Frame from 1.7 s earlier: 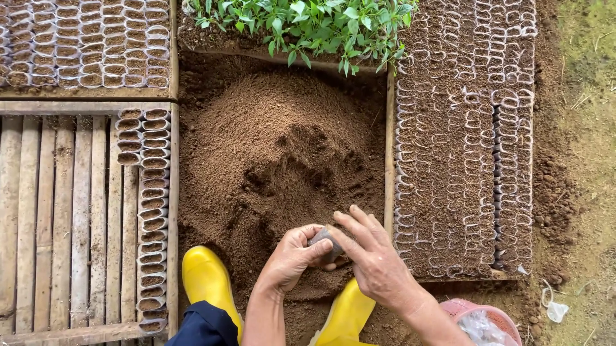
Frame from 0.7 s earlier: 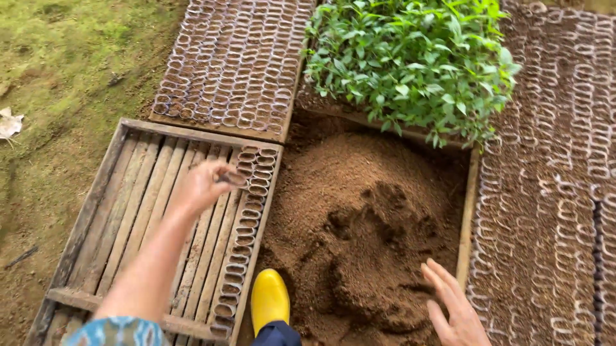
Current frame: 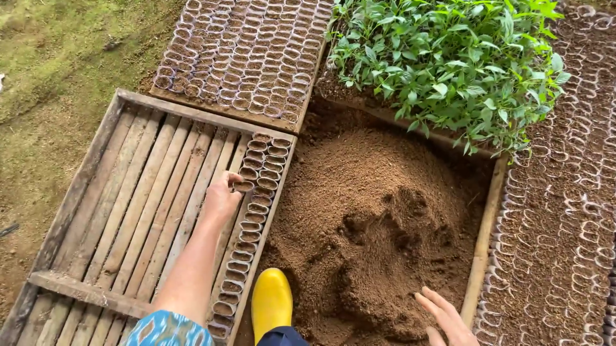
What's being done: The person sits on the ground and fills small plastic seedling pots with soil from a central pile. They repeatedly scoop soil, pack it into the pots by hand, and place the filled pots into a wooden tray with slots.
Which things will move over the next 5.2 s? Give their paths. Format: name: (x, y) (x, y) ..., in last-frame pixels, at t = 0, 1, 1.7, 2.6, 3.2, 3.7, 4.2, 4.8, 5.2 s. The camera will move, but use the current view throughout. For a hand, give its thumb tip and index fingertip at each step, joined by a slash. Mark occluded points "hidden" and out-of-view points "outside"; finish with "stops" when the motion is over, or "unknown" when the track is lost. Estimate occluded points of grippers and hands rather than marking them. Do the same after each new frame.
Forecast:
small translucent plastic seedling pot: hidden hidden hidden hidden outside (381, 282) (381, 289) (374, 295) (375, 293)
left hand: (235, 199)/(240, 181) (230, 182)/(234, 168) (348, 268)/(384, 257) (331, 329)/(361, 325) outside/(413, 332) (386, 291)/(392, 285) (374, 296)/(363, 290) (373, 299)/(361, 293) (374, 304)/(370, 290)
right hand: (431, 327)/(416, 294) (417, 322)/(413, 291) outside outside outside (391, 284)/(388, 283) (401, 292)/(392, 275) (384, 303)/(382, 297) (387, 303)/(387, 296)

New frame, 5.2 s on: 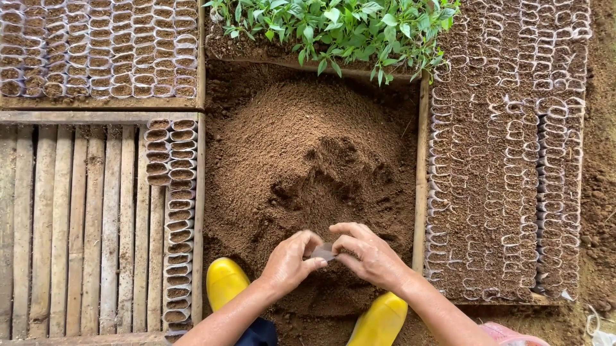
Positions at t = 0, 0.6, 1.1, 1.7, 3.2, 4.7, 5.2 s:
small translucent plastic seedling pot: (324, 253) (330, 259) (324, 269) (320, 222) (327, 226) (328, 236) (333, 230)
left hand: (326, 263)/(320, 251) (325, 261)/(324, 259) (317, 270)/(317, 273) (311, 227)/(314, 230) (312, 229)/(316, 234) (323, 238)/(322, 241) (327, 241)/(321, 207)
right hand: (336, 260)/(335, 253) (337, 258)/(335, 247) (331, 264)/(328, 256) (326, 263)/(323, 237) (332, 249)/(332, 223) (335, 240)/(327, 228) (340, 236)/(337, 230)

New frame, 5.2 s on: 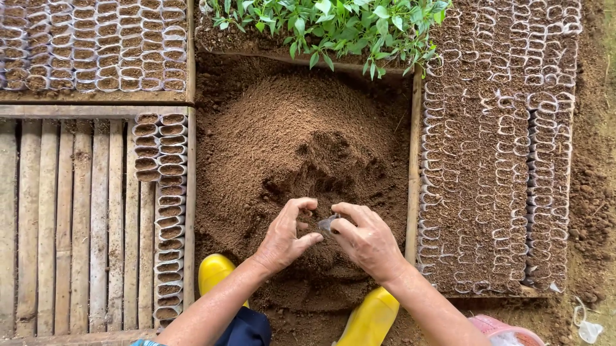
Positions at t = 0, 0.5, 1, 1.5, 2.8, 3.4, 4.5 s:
small translucent plastic seedling pot: (328, 226) (321, 230) (313, 222) (325, 221) (374, 295) (362, 283) (363, 296)
left hand: (322, 236)/(316, 203) (328, 245)/(329, 227) (321, 241)/(326, 217) (337, 237)/(346, 195) (398, 315)/(393, 272) (387, 302)/(374, 258) (344, 278)/(361, 245)
right hand: (335, 232)/(331, 226) (344, 236)/(326, 229) (337, 224)/(323, 205) (335, 250)/(328, 235) (471, 231)/(442, 268) (447, 309)/(379, 293) (371, 333)/(368, 324)

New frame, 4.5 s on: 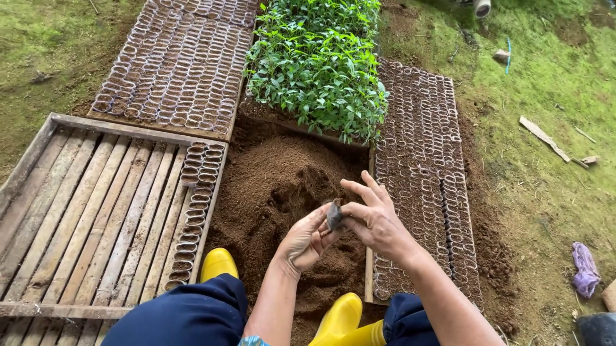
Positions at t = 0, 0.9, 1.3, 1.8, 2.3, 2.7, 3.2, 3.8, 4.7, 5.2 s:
small translucent plastic seedling pot: (335, 215) (336, 218) (337, 211) (325, 219) (318, 211) (322, 214) (327, 225) (323, 220) (335, 224) (335, 225)
left hand: (325, 210)/(334, 203) (330, 213)/(337, 205) (345, 221)/(340, 199) (331, 225)/(334, 198) (329, 216)/(323, 202) (328, 218)/(329, 204) (335, 234)/(338, 217) (329, 231)/(335, 217) (332, 214)/(343, 215) (329, 223)/(336, 221)
right hand: (339, 217)/(337, 219) (360, 226)/(334, 210) (350, 226)/(337, 209) (330, 230)/(326, 220) (337, 245)/(330, 230) (319, 265)/(317, 249) (366, 197)/(362, 204) (340, 214)/(330, 213) (344, 226)/(339, 221) (353, 226)/(336, 204)

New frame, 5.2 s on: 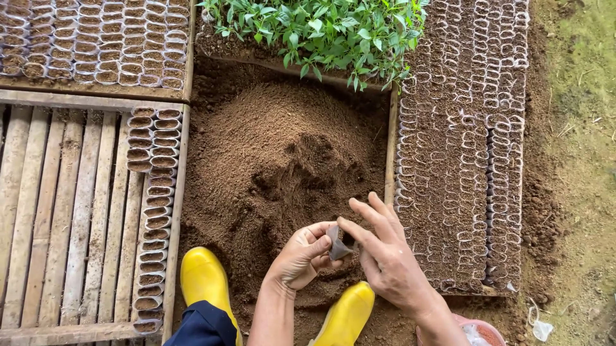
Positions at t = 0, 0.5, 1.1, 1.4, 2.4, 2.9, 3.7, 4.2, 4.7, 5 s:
small translucent plastic seedling pot: (340, 242) (336, 242) (321, 229) (319, 230) (333, 245) (327, 248) (330, 249) (331, 249) (331, 240) (338, 224)
left hand: (331, 241)/(344, 224) (335, 244)/(343, 225) (329, 244)/(328, 214) (330, 243)/(333, 217) (345, 262)/(351, 235) (339, 252)/(346, 241) (346, 260)/(348, 251) (347, 258)/(351, 253) (345, 243)/(350, 230) (333, 219)/(343, 207)
right hand: (366, 246)/(340, 220) (366, 258)/(342, 227) (367, 237)/(359, 208) (335, 265)/(336, 237) (362, 246)/(332, 237) (354, 261)/(326, 241) (365, 246)/(330, 234) (368, 260)/(332, 240) (367, 253)/(330, 229) (350, 236)/(348, 218)

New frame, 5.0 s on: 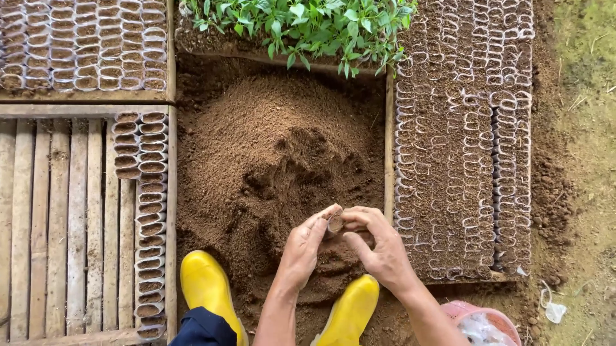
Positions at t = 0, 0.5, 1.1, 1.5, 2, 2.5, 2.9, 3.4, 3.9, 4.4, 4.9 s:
small translucent plastic seedling pot: (333, 224) (340, 236) (333, 249) (329, 232) (326, 236) (329, 248) (323, 254) (334, 220) (335, 240) (325, 248) (312, 122)
left hand: (327, 219)/(338, 205) (338, 243)/(339, 223) (338, 250)/(345, 234) (340, 240)/(341, 222) (338, 252)/(341, 230) (344, 261)/(347, 247) (335, 257)/(340, 251) (327, 220)/(335, 203) (338, 243)/(340, 226) (335, 248)/(335, 237) (326, 136)/(322, 122)
right hand: (346, 236)/(343, 217) (371, 247)/(348, 227) (367, 256)/(333, 233) (368, 232)/(350, 206) (355, 242)/(349, 233) (363, 256)/(326, 236) (354, 272)/(321, 240) (342, 242)/(348, 208) (360, 255)/(338, 218) (356, 260)/(328, 229) (363, 240)/(361, 198)

